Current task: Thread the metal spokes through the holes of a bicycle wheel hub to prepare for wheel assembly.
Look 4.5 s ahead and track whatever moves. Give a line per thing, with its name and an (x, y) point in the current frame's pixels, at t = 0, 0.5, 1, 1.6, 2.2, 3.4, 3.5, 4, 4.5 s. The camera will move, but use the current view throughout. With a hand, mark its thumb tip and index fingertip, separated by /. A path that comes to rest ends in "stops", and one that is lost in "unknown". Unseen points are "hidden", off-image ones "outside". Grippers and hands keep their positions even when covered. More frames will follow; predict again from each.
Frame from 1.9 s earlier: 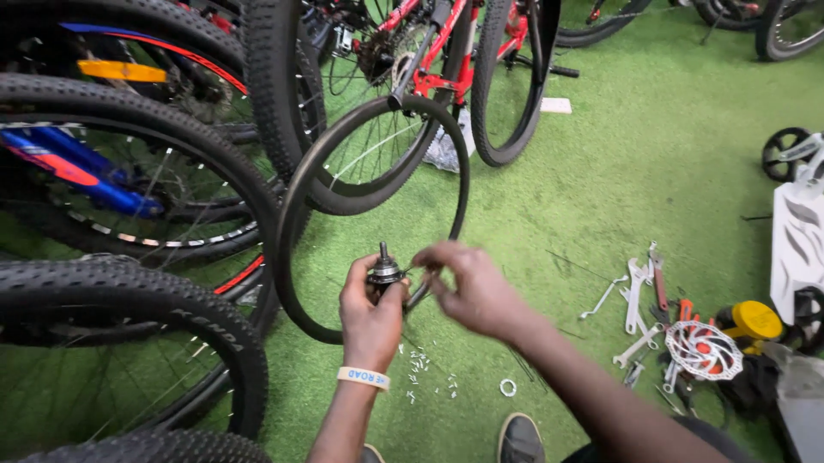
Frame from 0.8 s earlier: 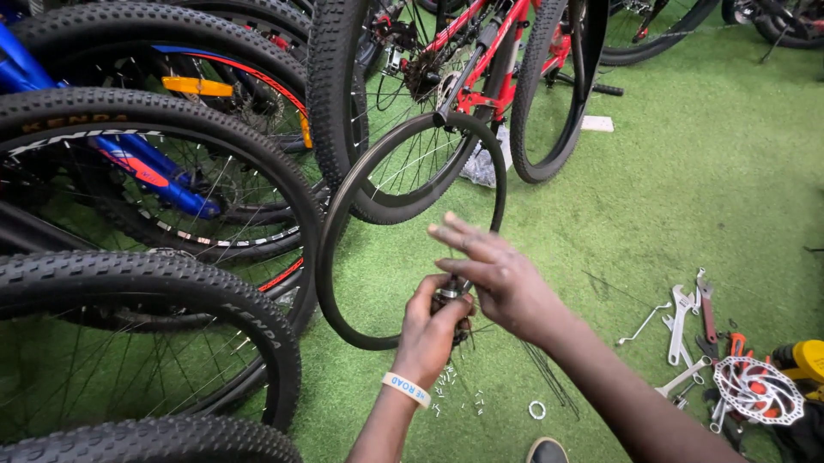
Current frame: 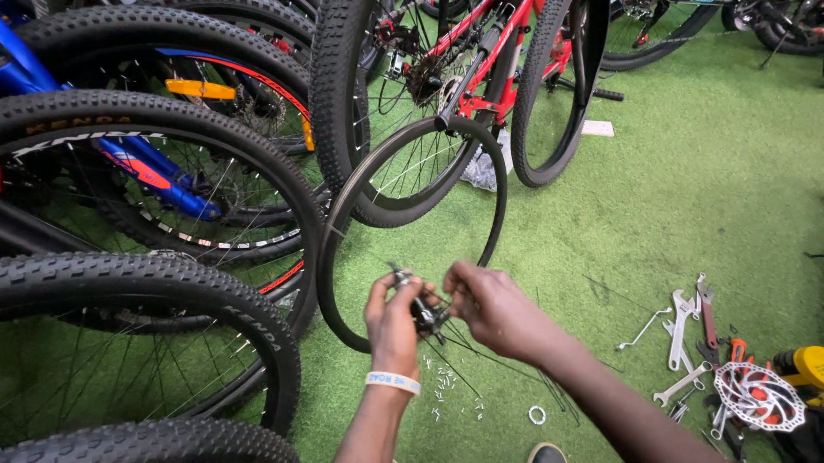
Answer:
black and silver wheel hub: (416, 302) (414, 309) (403, 311) (405, 307) (414, 312) (423, 311) (430, 313) (431, 317) (421, 309)
thin black spoke: (496, 359) (494, 372) (562, 315) hidden hidden hidden hidden hidden hidden
thin black spoke: hidden hidden hidden hidden (441, 305) (456, 293) (462, 263) (431, 248) (416, 268)
left hand: (414, 281)/(410, 273) (417, 289)/(409, 280) (414, 295)/(397, 280) (417, 294)/(412, 284) (409, 289)/(426, 289) (428, 301)/(438, 305) (434, 305)/(443, 308) (442, 311)/(438, 295) (426, 293)/(418, 282)
right hand: (459, 318)/(456, 308) (465, 337)/(467, 340) (568, 326)/(562, 321) (437, 315)/(430, 300) (434, 314)/(434, 302) (457, 293)/(462, 290) (446, 302)/(450, 303) (450, 276)/(461, 264) (449, 321)/(446, 300)

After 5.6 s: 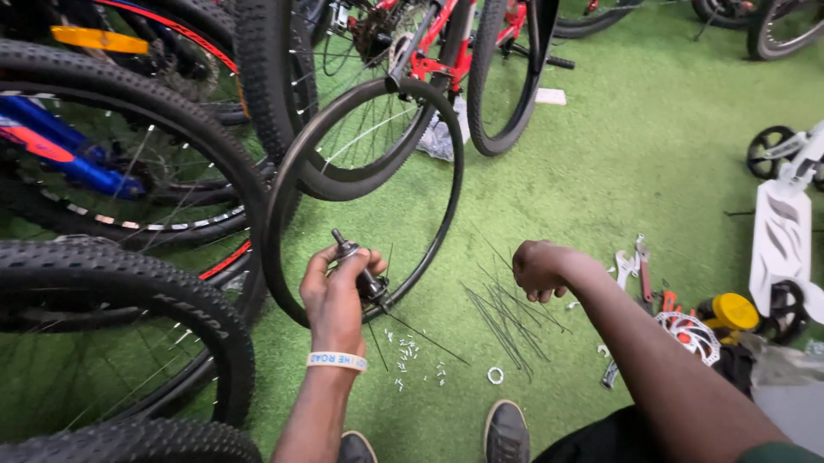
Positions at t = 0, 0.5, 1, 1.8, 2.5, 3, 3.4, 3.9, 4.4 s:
black and silver wheel hub: (360, 270) (365, 273) (369, 279) (366, 272) (358, 263) (367, 267) (404, 279) (412, 287) (396, 287)
thin black spoke: hidden hidden (396, 273) (396, 262) (388, 279) (401, 294) (425, 310) (435, 267) (420, 258)
left hand: (365, 252)/(350, 245) (372, 254)/(358, 247) (372, 252)/(375, 251) (360, 253)/(370, 249) (374, 257)/(360, 245) (390, 267)/(375, 247) (430, 290)/(415, 266) (439, 302)/(423, 276) (414, 305)/(403, 279)
right hand: (522, 284)/(525, 286) (486, 245)/(489, 231) (394, 283)/(394, 274) (414, 270)/(421, 273) (395, 297)/(392, 280) (396, 283)/(396, 257) (414, 249)/(413, 247) (441, 206)/(445, 203) (436, 273)/(421, 264)

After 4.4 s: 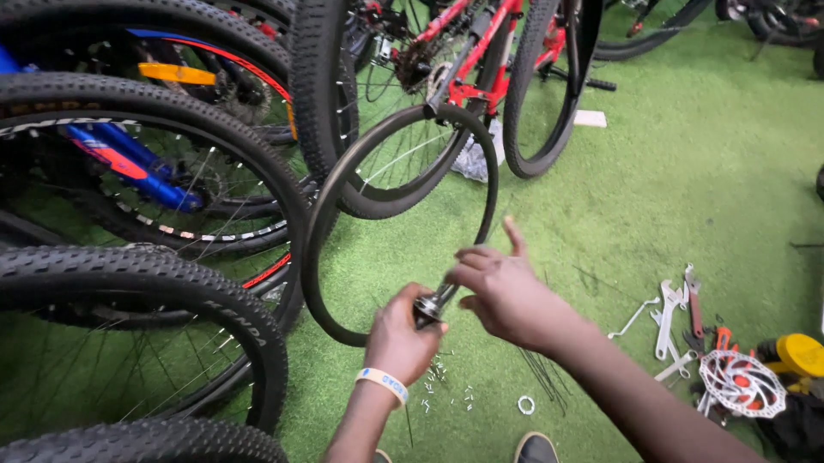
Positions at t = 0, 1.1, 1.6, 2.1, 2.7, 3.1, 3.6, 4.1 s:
black and silver wheel hub: (426, 310) (414, 302) (408, 291) (414, 299) (431, 317) (420, 317) (411, 313) (386, 308)
thin black spoke: hidden hidden hidden (439, 287) (462, 244) (424, 257) (382, 254) (446, 344)
left hand: (443, 330)/(433, 302) (439, 311)/(418, 286) (430, 297)/(407, 272) (413, 281)/(415, 273) (461, 327)/(449, 315) (446, 312)/(439, 311) (423, 296)/(420, 296) (401, 289)/(397, 282)
right hand: (466, 299)/(452, 289) (563, 295)/(560, 281) (434, 315)/(425, 288) (447, 295)/(451, 290) (453, 299)/(446, 286) (437, 317)/(407, 260) (429, 325)/(423, 297) (474, 372)/(469, 360)

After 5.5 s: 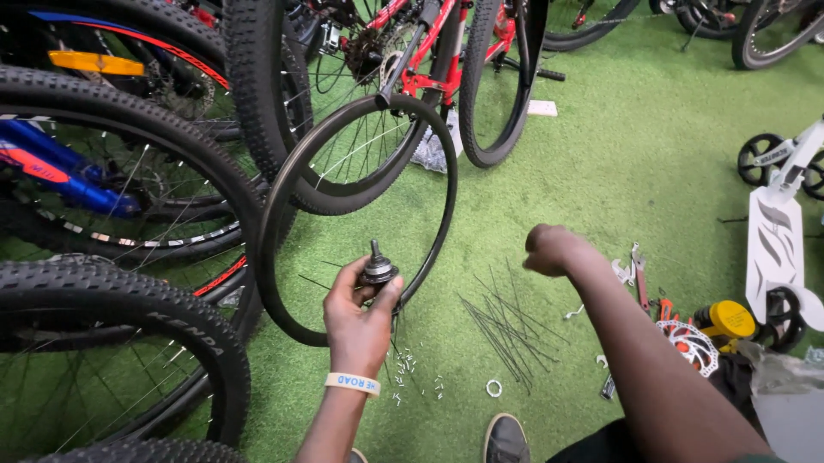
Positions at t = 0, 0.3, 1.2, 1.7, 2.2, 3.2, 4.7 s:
black and silver wheel hub: (380, 274) (384, 271) (351, 267) (390, 280) (363, 276) (328, 288) (346, 282)
thin black spoke: hidden hidden (402, 268) (387, 241) (363, 239) (500, 285) hidden
left hand: (400, 285)/(372, 260) (401, 277)/(376, 254) (370, 268)/(342, 249) (402, 277)/(383, 256) (374, 268)/(352, 259) (341, 275)/(311, 273) (356, 274)/(332, 262)
right hand: (524, 263)/(529, 254) (446, 265)/(430, 254) (431, 246)/(430, 239) (410, 267)/(378, 261) (395, 293)/(391, 278) (519, 309)/(510, 301) (389, 325)/(383, 298)

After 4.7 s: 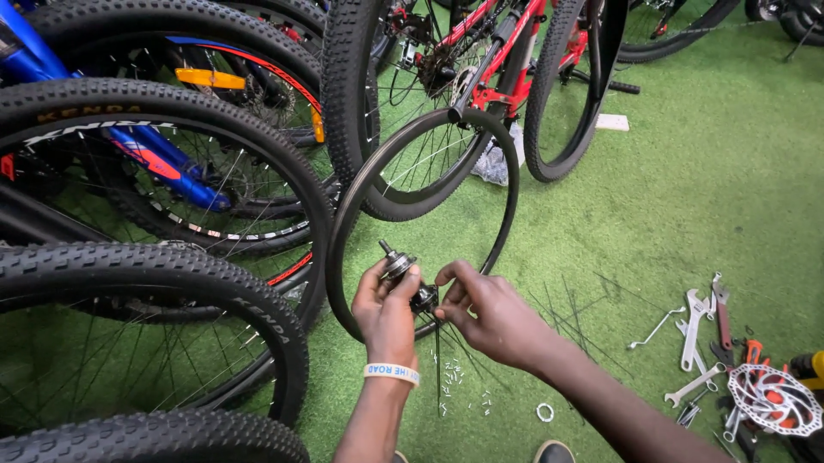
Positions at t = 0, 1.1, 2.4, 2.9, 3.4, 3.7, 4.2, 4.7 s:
black and silver wheel hub: (407, 275) (391, 278) (451, 292) (444, 315) (440, 306) (436, 313) (418, 291) (417, 291)
thin black spoke: (438, 347) (442, 353) (474, 277) (488, 297) (473, 303) (510, 271) hidden hidden
left hand: (418, 268)/(395, 256) (405, 272)/(374, 256) (477, 303)/(459, 276) (473, 324)/(457, 298) (465, 305)/(451, 302) (456, 286)/(452, 306) (434, 279)/(431, 286) (420, 276)/(430, 282)
right hand: (446, 320)/(441, 294) (425, 356)/(439, 370) (495, 277)/(464, 271) (504, 284)/(507, 283) (481, 304)/(483, 307) (528, 288)/(529, 288) (573, 285)/(568, 268) (435, 314)/(433, 298)

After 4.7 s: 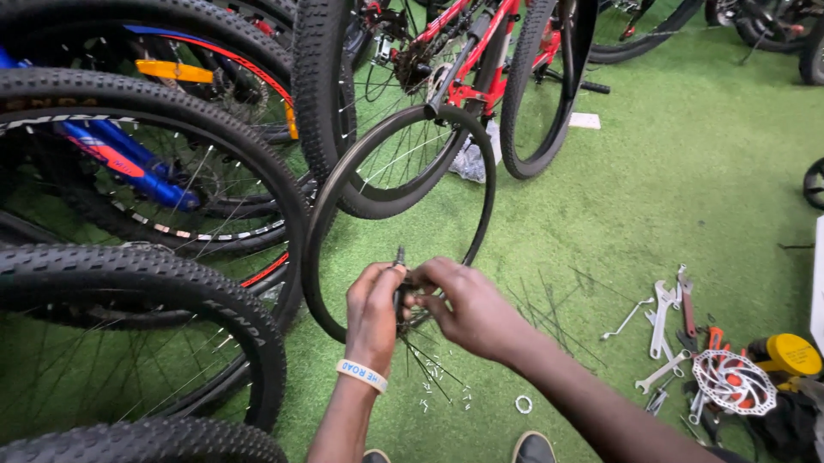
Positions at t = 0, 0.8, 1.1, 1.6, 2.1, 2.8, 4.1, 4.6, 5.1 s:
black and silver wheel hub: (400, 286) (392, 289) (378, 287) (401, 281) (420, 289) (428, 301) (408, 289) (405, 283) (404, 277)
thin black spoke: hidden (423, 285) (414, 279) (420, 314) (447, 329) (466, 255) (505, 251) hidden hidden
left hand: (403, 270)/(413, 276) (379, 268)/(399, 280) (359, 265)/(379, 271) (420, 280)/(409, 270) (440, 295)/(428, 281) (450, 321)/(439, 300) (426, 307)/(424, 289) (419, 297)/(403, 274) (416, 286)/(408, 268)
right hand: (419, 307)/(416, 291) (443, 290)/(444, 287) (440, 295)/(445, 305) (421, 299)/(429, 303) (431, 269)/(432, 266) (476, 234)/(475, 212) (534, 283)/(531, 278) (552, 275)/(549, 255) (428, 293)/(423, 281)

